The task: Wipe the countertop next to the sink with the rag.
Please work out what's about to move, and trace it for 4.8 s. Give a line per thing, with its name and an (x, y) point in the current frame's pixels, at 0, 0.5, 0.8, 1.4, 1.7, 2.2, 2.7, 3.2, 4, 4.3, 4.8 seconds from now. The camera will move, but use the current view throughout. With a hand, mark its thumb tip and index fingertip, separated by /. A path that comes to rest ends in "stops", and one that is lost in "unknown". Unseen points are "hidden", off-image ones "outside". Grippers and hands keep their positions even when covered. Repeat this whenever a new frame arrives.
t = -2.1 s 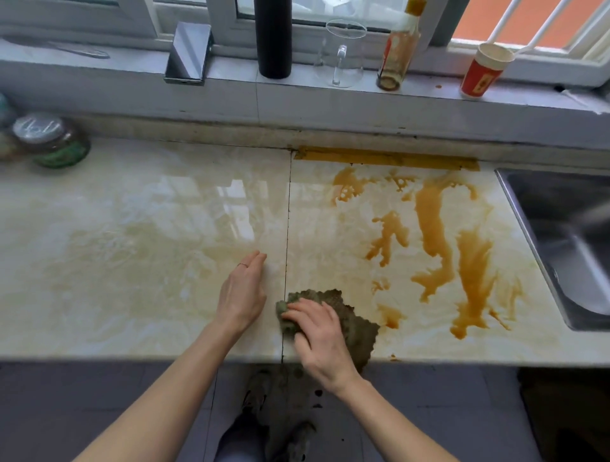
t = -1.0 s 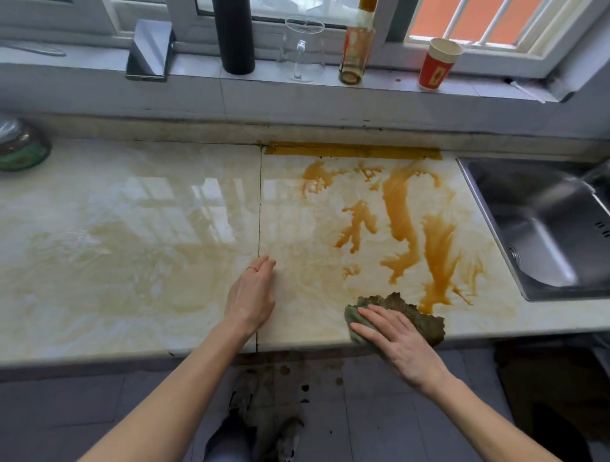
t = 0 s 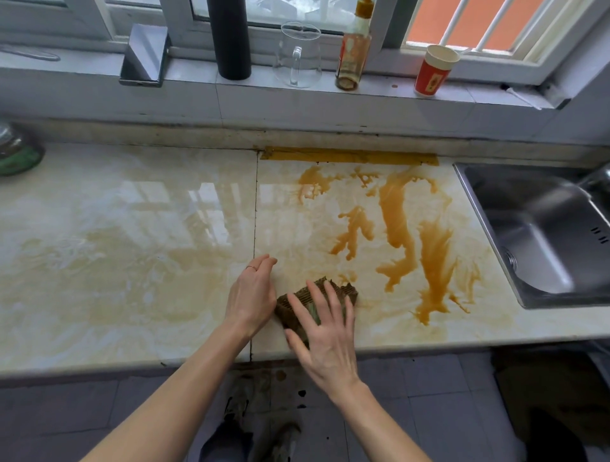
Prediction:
olive green rag: (315, 308) (332, 299) (372, 292) (372, 278) (321, 273) (359, 267) (336, 243) (329, 254) (326, 242) (332, 236) (320, 233)
left hand: (263, 282)/(273, 256) (261, 279)/(269, 255) (267, 285)/(275, 259) (264, 286)/(274, 255) (267, 286)/(274, 251) (265, 284)/(274, 251) (264, 282)/(275, 252) (264, 253)/(274, 240) (262, 235)/(271, 226) (269, 231)/(278, 220) (263, 226)/(272, 215)
right hand: (289, 329)/(293, 293) (314, 315)/(314, 288) (352, 298)/(360, 274) (351, 288)/(358, 262) (302, 289)/(300, 257) (333, 272)/(344, 246) (311, 250)/(321, 228) (330, 260)/(318, 247) (303, 244)/(314, 225) (310, 229)/(327, 209) (297, 232)/(301, 215)

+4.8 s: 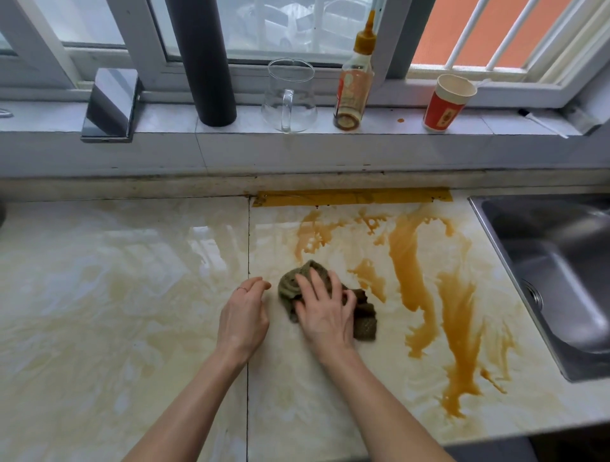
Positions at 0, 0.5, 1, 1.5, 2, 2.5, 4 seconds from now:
olive green rag: (324, 299) (301, 290) (303, 283) (323, 269) (327, 230) (336, 219) (327, 310)
left hand: (257, 300)/(267, 282) (257, 286)/(264, 269) (252, 277)/(255, 247) (246, 271)/(248, 234) (248, 263)/(252, 229) (275, 238)/(278, 211) (284, 244)/(280, 215)
right hand: (297, 300)/(301, 276) (274, 290)/(270, 263) (278, 284)/(278, 251) (299, 262)/(309, 235) (309, 223)/(316, 199) (324, 218)/(324, 195) (310, 314)/(311, 272)

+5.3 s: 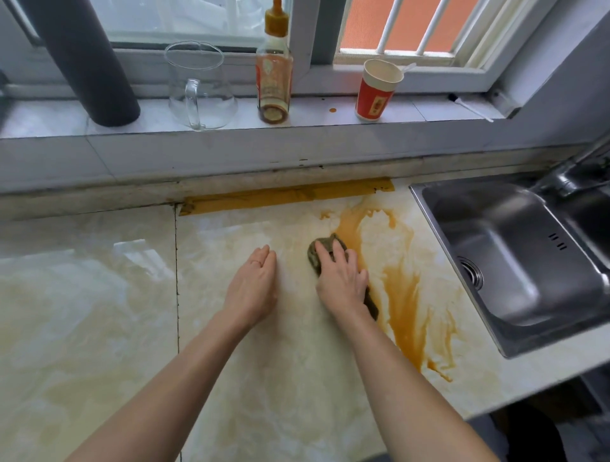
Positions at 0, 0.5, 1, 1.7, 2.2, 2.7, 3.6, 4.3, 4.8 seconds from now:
olive green rag: (339, 271) (343, 235) (335, 214) (367, 212) (404, 196) (393, 210) (388, 240) (366, 227) (379, 247)
left hand: (270, 271)/(271, 239) (273, 245)/(275, 213) (277, 249)/(276, 218) (311, 221)/(310, 195) (323, 224)/(316, 193) (322, 223)/(316, 193) (320, 223)/(315, 193) (313, 226)/(310, 202) (310, 255)/(308, 224)
right hand: (328, 274)/(321, 237) (332, 234)/(332, 205) (328, 213)/(320, 188) (352, 214)/(342, 189) (406, 192)/(399, 171) (381, 218)/(362, 199) (387, 243)/(360, 224) (360, 230)/(341, 207) (376, 250)/(349, 230)

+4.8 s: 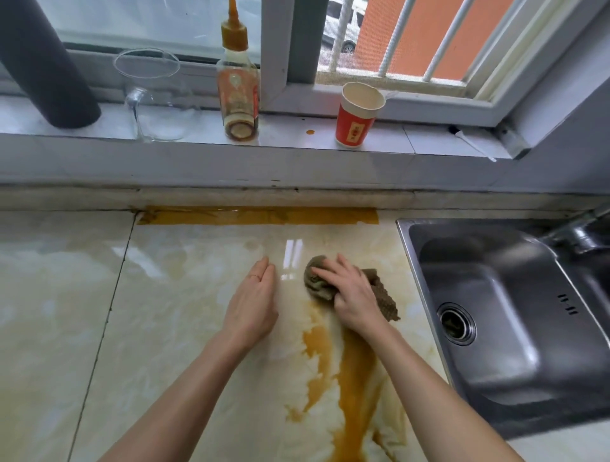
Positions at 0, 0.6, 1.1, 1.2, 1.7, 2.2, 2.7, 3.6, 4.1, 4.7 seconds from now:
olive green rag: (345, 287) (364, 302) (380, 325) (368, 335) (395, 344) (392, 377) (356, 353) (289, 339) (319, 361) (317, 377)
left hand: (262, 287)/(267, 251) (250, 320)/(258, 279) (263, 329)/(271, 289) (265, 330)/(272, 291) (265, 333)/(272, 293) (269, 335)/(273, 295) (267, 334)/(275, 297) (230, 332)/(235, 298) (230, 354)/(240, 319) (217, 381)/(228, 332)
right hand: (342, 289)/(315, 263) (358, 301)/(336, 269) (378, 330)/(354, 292) (363, 339)/(339, 300) (399, 352)/(386, 314) (393, 380)/(385, 336) (357, 357)/(338, 317) (276, 341)/(248, 322) (309, 368)/(277, 348) (311, 388)/(275, 372)

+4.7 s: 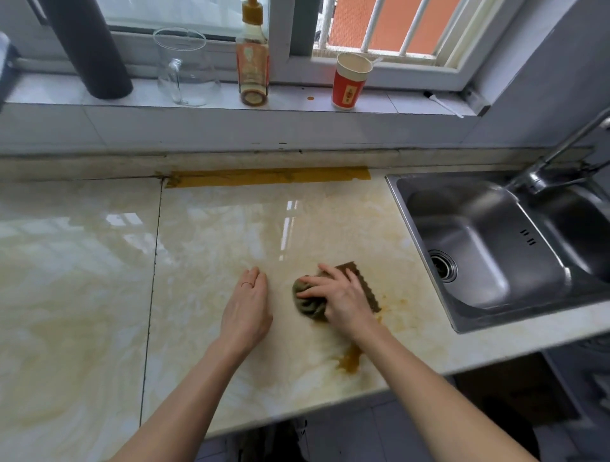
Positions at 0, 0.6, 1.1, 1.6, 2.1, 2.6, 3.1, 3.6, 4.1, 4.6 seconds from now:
olive green rag: (334, 292) (352, 300) (360, 304) (376, 299) (374, 302) (329, 287) (335, 296) (389, 309) (424, 328) (396, 347)
left hand: (255, 298)/(259, 263) (252, 308)/(255, 271) (256, 313)/(260, 276) (263, 314)/(259, 277) (267, 315)/(261, 278) (272, 319)/(264, 279) (287, 318)/(262, 278) (294, 338)/(273, 297) (280, 340)/(274, 303) (278, 346)/(273, 312)
right hand: (330, 301)/(299, 292) (348, 312)/(317, 290) (357, 310)/(327, 294) (379, 308)/(364, 281) (373, 311)/(353, 288) (322, 301)/(304, 277) (326, 310)/(314, 289) (389, 323)/(374, 298) (417, 338)/(407, 311) (413, 386)/(387, 325)

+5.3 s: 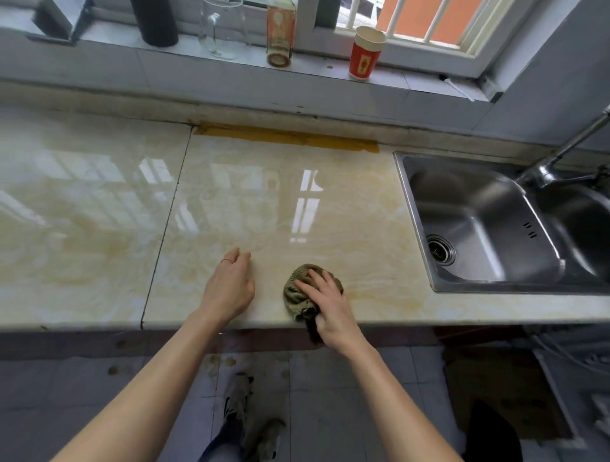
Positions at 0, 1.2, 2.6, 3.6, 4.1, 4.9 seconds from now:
olive green rag: (311, 293) (342, 300) (275, 236) (261, 311) (374, 311) (423, 310)
left hand: (246, 275)/(244, 249) (259, 275)/(262, 250) (209, 257)/(211, 230) (210, 286)/(215, 253) (265, 276)/(271, 247) (363, 266)/(370, 242)
right hand: (326, 312)/(297, 277) (348, 317)/(323, 293) (278, 250)/(252, 226) (272, 328)/(243, 329) (392, 330)/(359, 330) (441, 320)/(414, 320)

